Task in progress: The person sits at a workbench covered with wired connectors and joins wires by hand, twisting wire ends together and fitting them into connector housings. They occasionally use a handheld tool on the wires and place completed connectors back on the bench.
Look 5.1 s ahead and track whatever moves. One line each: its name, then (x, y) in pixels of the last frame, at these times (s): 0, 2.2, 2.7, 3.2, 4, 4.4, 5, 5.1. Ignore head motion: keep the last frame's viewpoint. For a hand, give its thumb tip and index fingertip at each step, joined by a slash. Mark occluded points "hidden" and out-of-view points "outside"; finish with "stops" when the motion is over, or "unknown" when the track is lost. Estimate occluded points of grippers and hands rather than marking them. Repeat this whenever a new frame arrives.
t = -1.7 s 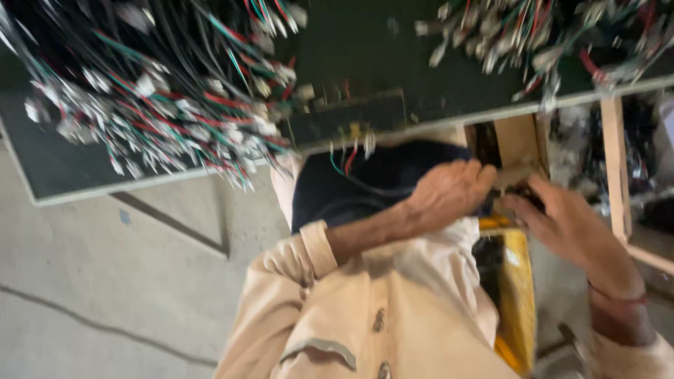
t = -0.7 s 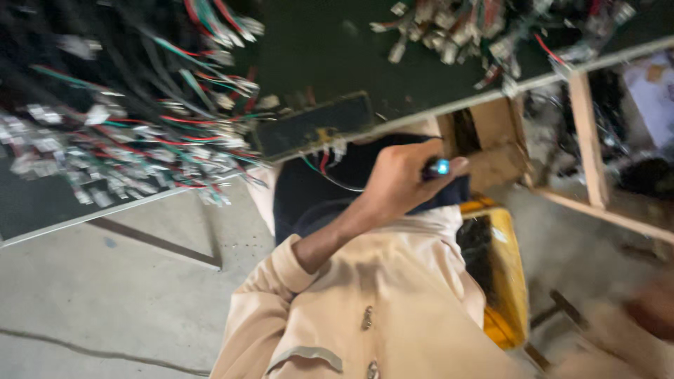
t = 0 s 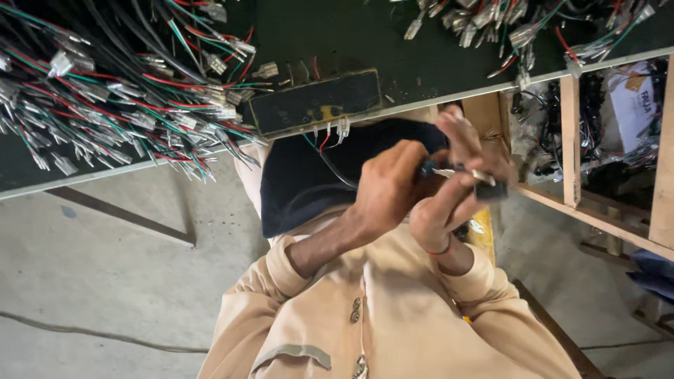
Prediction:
black switch cable with coloured wires: hidden hidden hidden hidden (338, 185) (346, 185) (354, 191) (351, 189)
left hand: (436, 173)/(419, 161) (284, 135)/(274, 95) (327, 219)/(338, 197) (347, 169)/(351, 139) (369, 165)/(379, 170) (358, 160)/(366, 160) (366, 173)/(369, 166) (359, 166)/(362, 164)

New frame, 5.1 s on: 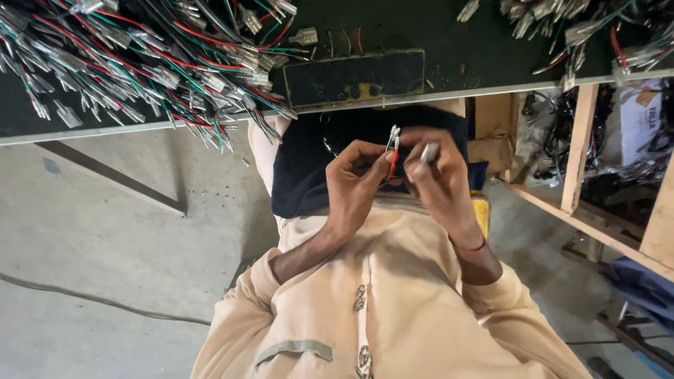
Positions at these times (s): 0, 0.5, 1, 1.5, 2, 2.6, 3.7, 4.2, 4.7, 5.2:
black switch cable with coloured wires: (381, 177) (385, 174) (379, 163) (380, 156) (375, 155) (373, 150) (364, 151) (363, 150) (357, 152) (358, 152)
left hand: (391, 154)/(393, 153) (386, 154)/(386, 148) (384, 152)/(378, 146) (378, 139)/(385, 136) (375, 125)/(372, 138) (371, 119)/(375, 123) (347, 126)/(344, 123) (352, 125)/(347, 119) (342, 113)/(338, 113) (342, 122)/(341, 127)
right hand: (414, 149)/(411, 138) (396, 141)/(395, 142) (390, 121)/(379, 132) (390, 103)/(375, 114) (387, 104)/(376, 112) (380, 116)/(370, 127) (371, 112)/(364, 119) (371, 114)/(365, 120) (360, 123)/(362, 120) (356, 126)/(357, 126)

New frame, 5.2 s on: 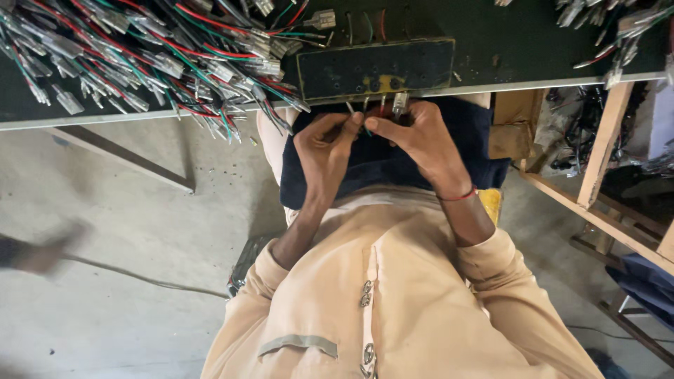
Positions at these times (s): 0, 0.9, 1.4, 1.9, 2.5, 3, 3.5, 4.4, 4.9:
black switch cable with coloured wires: (372, 149) (372, 152) (371, 150) (374, 138) (377, 127) (423, 132) (401, 158) (391, 154) (393, 161)
black-headed metal keys: hidden hidden hidden hidden hidden hidden (492, 183) (506, 191) (519, 198)
left hand: (357, 117)/(355, 122) (358, 115)/(359, 120) (355, 112)/(356, 120) (368, 133)/(361, 124) (373, 108)/(384, 109) (367, 134)/(358, 145) (469, 188)/(471, 170) (482, 165)/(460, 156) (481, 166)/(450, 167)
right hand: (371, 123)/(372, 122) (371, 127)/(373, 118) (371, 124)/(371, 112) (373, 111)/(389, 97) (344, 119)/(337, 89) (482, 158)/(492, 119) (486, 191)/(502, 184) (544, 186)/(560, 175) (526, 179)/(542, 165)

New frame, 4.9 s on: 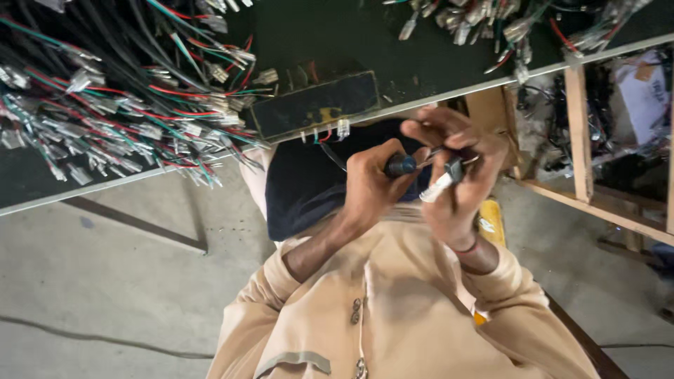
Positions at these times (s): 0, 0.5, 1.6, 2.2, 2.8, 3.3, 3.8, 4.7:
black switch cable with coloured wires: (350, 171) (337, 170) (351, 172) (364, 195) hidden hidden hidden hidden
black-headed metal keys: (449, 174) (425, 167) (443, 168) hidden hidden hidden hidden hidden
left hand: (427, 160)/(401, 166) (405, 160)/(389, 150) (418, 166)/(408, 157) (313, 223)/(333, 188) outside (320, 239)/(328, 223) (307, 173)/(314, 146) (380, 161)/(386, 157)
right hand: (446, 155)/(460, 142) (426, 165)/(416, 141) (447, 177)/(422, 139) (305, 195)/(300, 189) outside outside unknown

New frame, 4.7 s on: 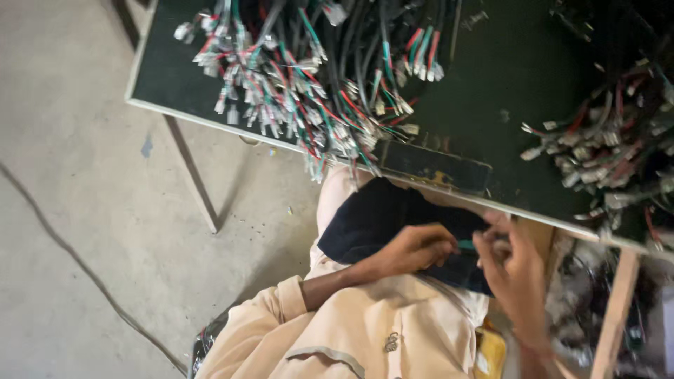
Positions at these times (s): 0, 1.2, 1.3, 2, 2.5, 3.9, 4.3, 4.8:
black switch cable with coloured wires: (459, 248) (405, 241) (405, 241) (410, 244) (410, 234) (412, 236) (411, 237) (401, 233)
left hand: (447, 245)/(453, 245) (404, 204)/(405, 204) (404, 203)/(405, 204) (413, 211)/(413, 210) (415, 204)/(413, 204) (409, 197)/(402, 196) (415, 197)/(408, 200) (401, 191)/(398, 195)
right hand: (476, 242)/(481, 224) (439, 203)/(428, 201) (438, 205)/(427, 201) (442, 202)/(429, 203) (438, 199)/(428, 205) (423, 202)/(419, 200) (427, 199)/(421, 199) (410, 208)/(409, 211)

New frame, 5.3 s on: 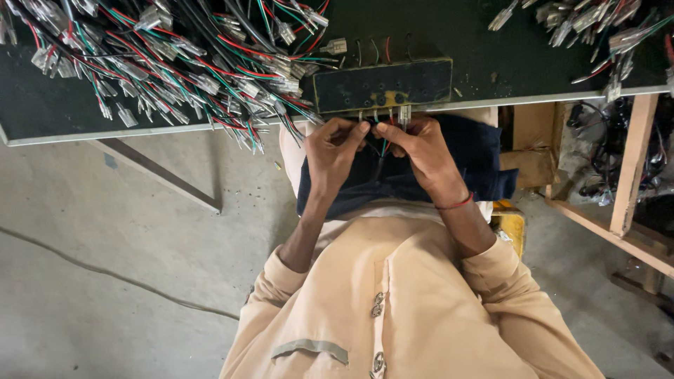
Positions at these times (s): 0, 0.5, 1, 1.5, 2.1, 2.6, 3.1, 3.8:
black switch cable with coloured wires: (379, 168) (376, 169) (376, 162) (384, 165) (382, 187) (381, 177) (385, 174) (379, 174)
black-headed metal keys: hidden hidden hidden hidden (489, 195) (480, 176) (481, 177) (507, 160)
left hand: (366, 124)/(362, 129) (367, 117)/(364, 122) (372, 105)/(375, 107) (435, 185)/(436, 151) (470, 200)/(459, 190) (463, 187)/(451, 179) (461, 183)/(451, 175) (460, 183)/(452, 173)
right hand: (380, 127)/(377, 127) (376, 126)/(375, 126) (384, 153)/(353, 135) (458, 160)/(454, 135) (488, 203)/(502, 193) (484, 185)/(495, 181) (485, 184)/(492, 179) (486, 154)/(485, 150)

